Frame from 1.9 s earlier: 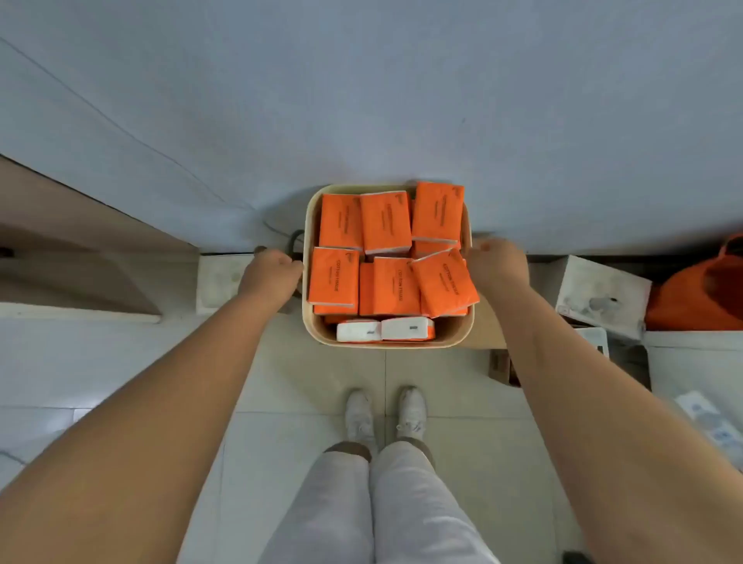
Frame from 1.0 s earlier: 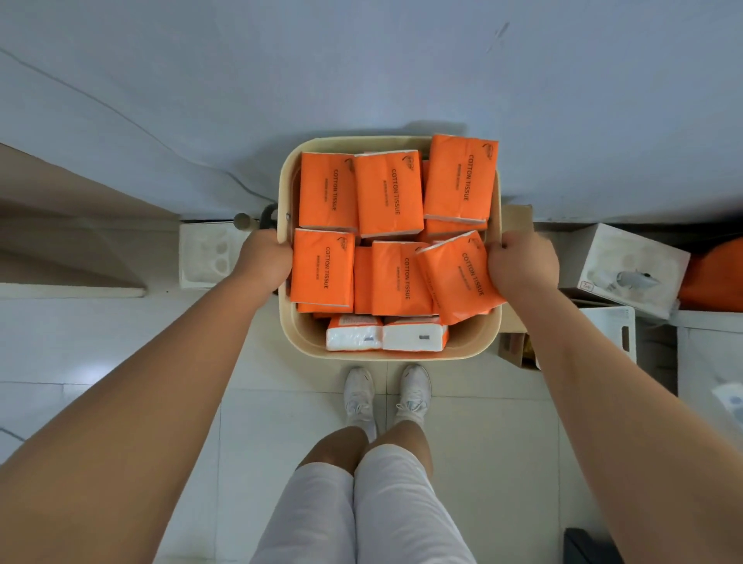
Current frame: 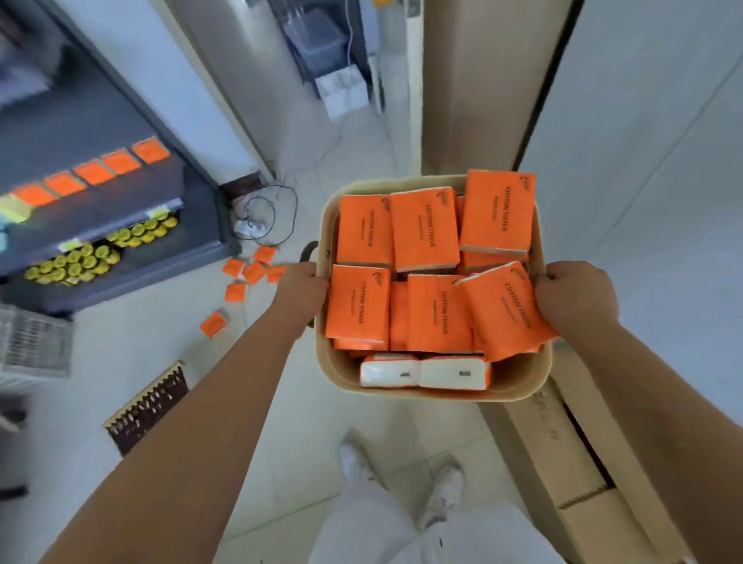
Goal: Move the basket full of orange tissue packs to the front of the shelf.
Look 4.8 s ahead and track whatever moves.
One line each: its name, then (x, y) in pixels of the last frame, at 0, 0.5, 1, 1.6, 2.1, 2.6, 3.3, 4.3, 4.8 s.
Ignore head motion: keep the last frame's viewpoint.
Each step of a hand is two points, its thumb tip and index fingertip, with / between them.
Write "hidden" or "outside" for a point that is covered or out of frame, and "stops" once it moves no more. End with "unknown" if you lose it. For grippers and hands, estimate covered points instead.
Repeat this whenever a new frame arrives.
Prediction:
beige plastic basket: (433, 287) (180, 327) (76, 298) outside outside outside outside (46, 318) (51, 323)
orange tissue pack: (499, 212) (169, 247) (62, 219) outside outside outside outside (56, 288) (58, 295)
orange tissue pack: (425, 229) (139, 290) (39, 263) outside outside outside outside (34, 303) (37, 307)
orange tissue pack: (506, 310) (237, 311) (129, 270) (23, 209) outside outside outside (75, 319) (73, 324)
orange tissue pack: (439, 313) (191, 344) (90, 304) outside outside outside outside (45, 326) (44, 331)
orange tissue pack: (359, 303) (119, 378) (24, 343) outside outside outside outside (15, 331) (20, 331)
left hand: (318, 286)/(329, 291) (70, 383)/(72, 384) outside outside outside outside outside (7, 339)/(11, 340) (11, 334)/(14, 335)
right hand: (545, 275)/(540, 299) (269, 269)/(273, 287) (149, 234)/(154, 247) (36, 181)/(44, 189) outside outside outside (82, 300)/(79, 304) (81, 307)/(79, 311)

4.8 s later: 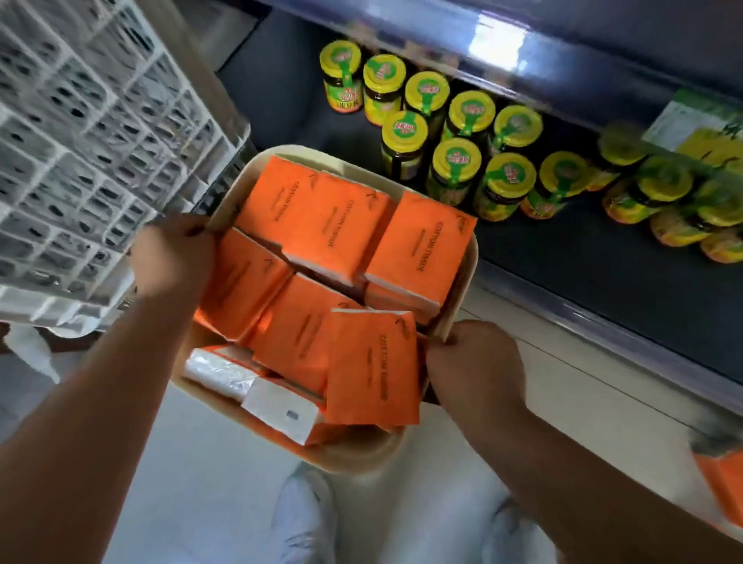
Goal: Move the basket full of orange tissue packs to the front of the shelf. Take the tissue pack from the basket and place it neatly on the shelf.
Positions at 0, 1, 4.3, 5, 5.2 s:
beige plastic basket: (325, 307) (299, 239) stops
orange tissue pack: (421, 249) (403, 233) hidden outside outside
orange tissue pack: (337, 228) (321, 240) outside outside outside
orange tissue pack: (298, 331) (292, 355) hidden hidden hidden
orange tissue pack: (241, 285) (249, 329) stops
left hand: (209, 226)/(213, 223) (349, 214)/(319, 194) outside outside outside
right hand: (436, 338)/(434, 367) (419, 266)/(469, 162) unknown

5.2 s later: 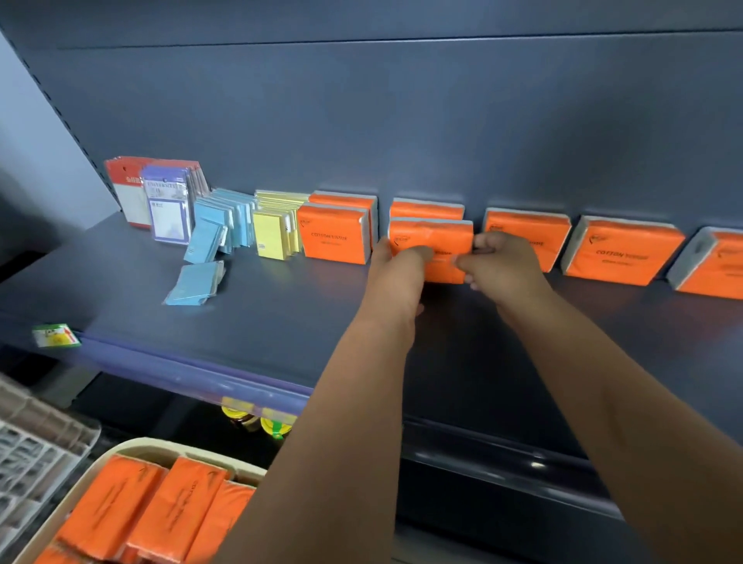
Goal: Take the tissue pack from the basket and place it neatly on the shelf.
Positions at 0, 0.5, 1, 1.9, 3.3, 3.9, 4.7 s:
orange tissue pack: hidden hidden hidden outside outside (96, 546) (561, 263)
orange tissue pack: hidden hidden hidden hidden outside outside (408, 357)
left hand: (431, 250)/(409, 238) (434, 245)/(430, 239) (415, 235)/(438, 244) (120, 389)/(106, 381) outside outside (355, 302)/(349, 328)
right hand: (451, 259)/(455, 256) (453, 257)/(460, 245) (463, 254)/(461, 255) (157, 439)/(188, 419) outside (182, 459)/(204, 408) (574, 264)/(578, 223)

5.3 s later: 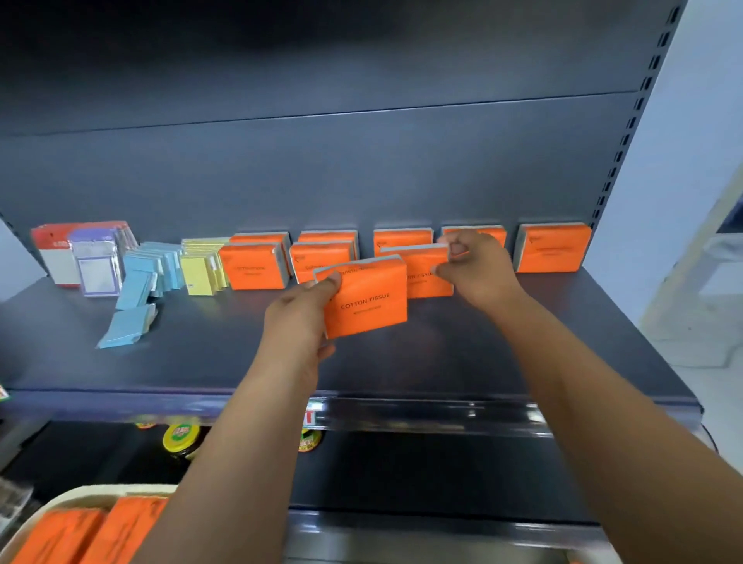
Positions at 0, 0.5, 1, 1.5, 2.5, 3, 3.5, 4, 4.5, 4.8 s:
orange tissue pack: (420, 271) (402, 261) stops
orange tissue pack: (363, 297) (389, 324) (396, 324) (395, 287) (471, 264) (474, 253) stops
left hand: (334, 268)/(327, 280) (372, 283)/(371, 289) (382, 285)/(379, 291) (377, 256)/(372, 274) (435, 299)/(433, 302) (408, 282)/(395, 282) (171, 410)/(138, 420) outside outside outside
right hand: (435, 271)/(439, 248) (421, 257)/(427, 243) (426, 256)/(431, 239) (416, 270)/(421, 260) (506, 255)/(506, 247) (439, 280)/(449, 268) (200, 379)/(229, 330) outside outside outside

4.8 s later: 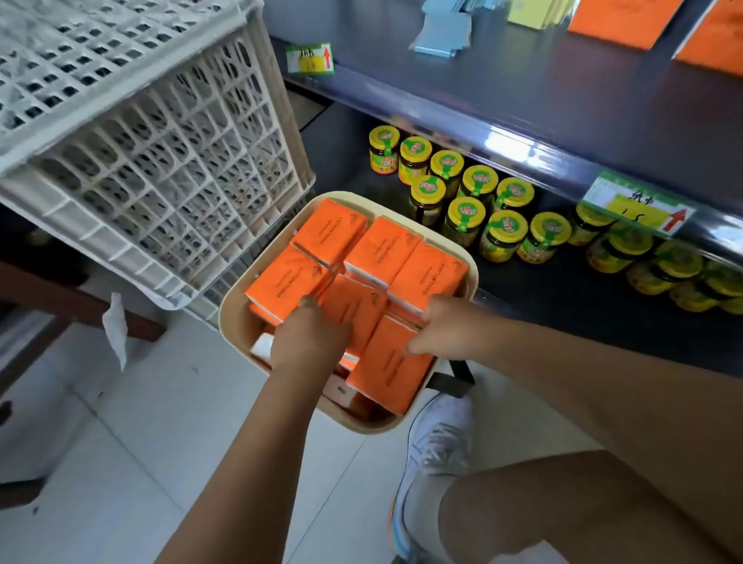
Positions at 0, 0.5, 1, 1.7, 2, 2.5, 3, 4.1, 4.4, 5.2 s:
orange tissue pack: (391, 363) (390, 367) (436, 225) outside outside outside outside outside outside outside
orange tissue pack: (352, 313) (342, 317) (308, 197) outside outside outside outside outside outside outside
left hand: (342, 323)/(319, 317) (326, 313)/(310, 313) (316, 217)/(263, 192) outside outside outside outside outside outside outside
right hand: (405, 352)/(421, 339) (399, 365)/(422, 351) (475, 228)/(471, 219) outside outside outside outside outside outside outside

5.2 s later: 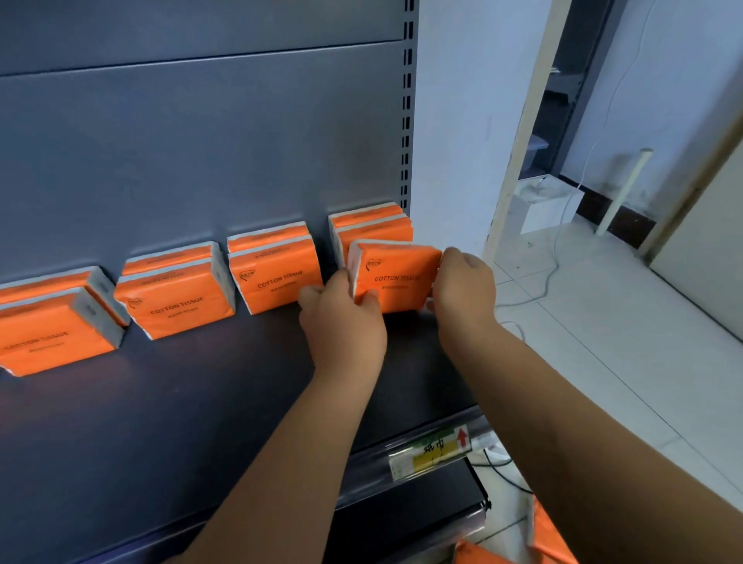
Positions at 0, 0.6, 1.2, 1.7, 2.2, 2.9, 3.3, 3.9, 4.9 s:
orange tissue pack: (395, 276) (385, 263) (380, 268) (380, 268) hidden hidden hidden hidden hidden
left hand: (369, 288)/(361, 274) (378, 291)/(377, 261) (359, 279)/(338, 249) (131, 331)/(71, 277) unknown
right hand: (451, 252)/(435, 272) (413, 261)/(407, 250) (391, 263)/(400, 241) (189, 311)/(232, 256) unknown

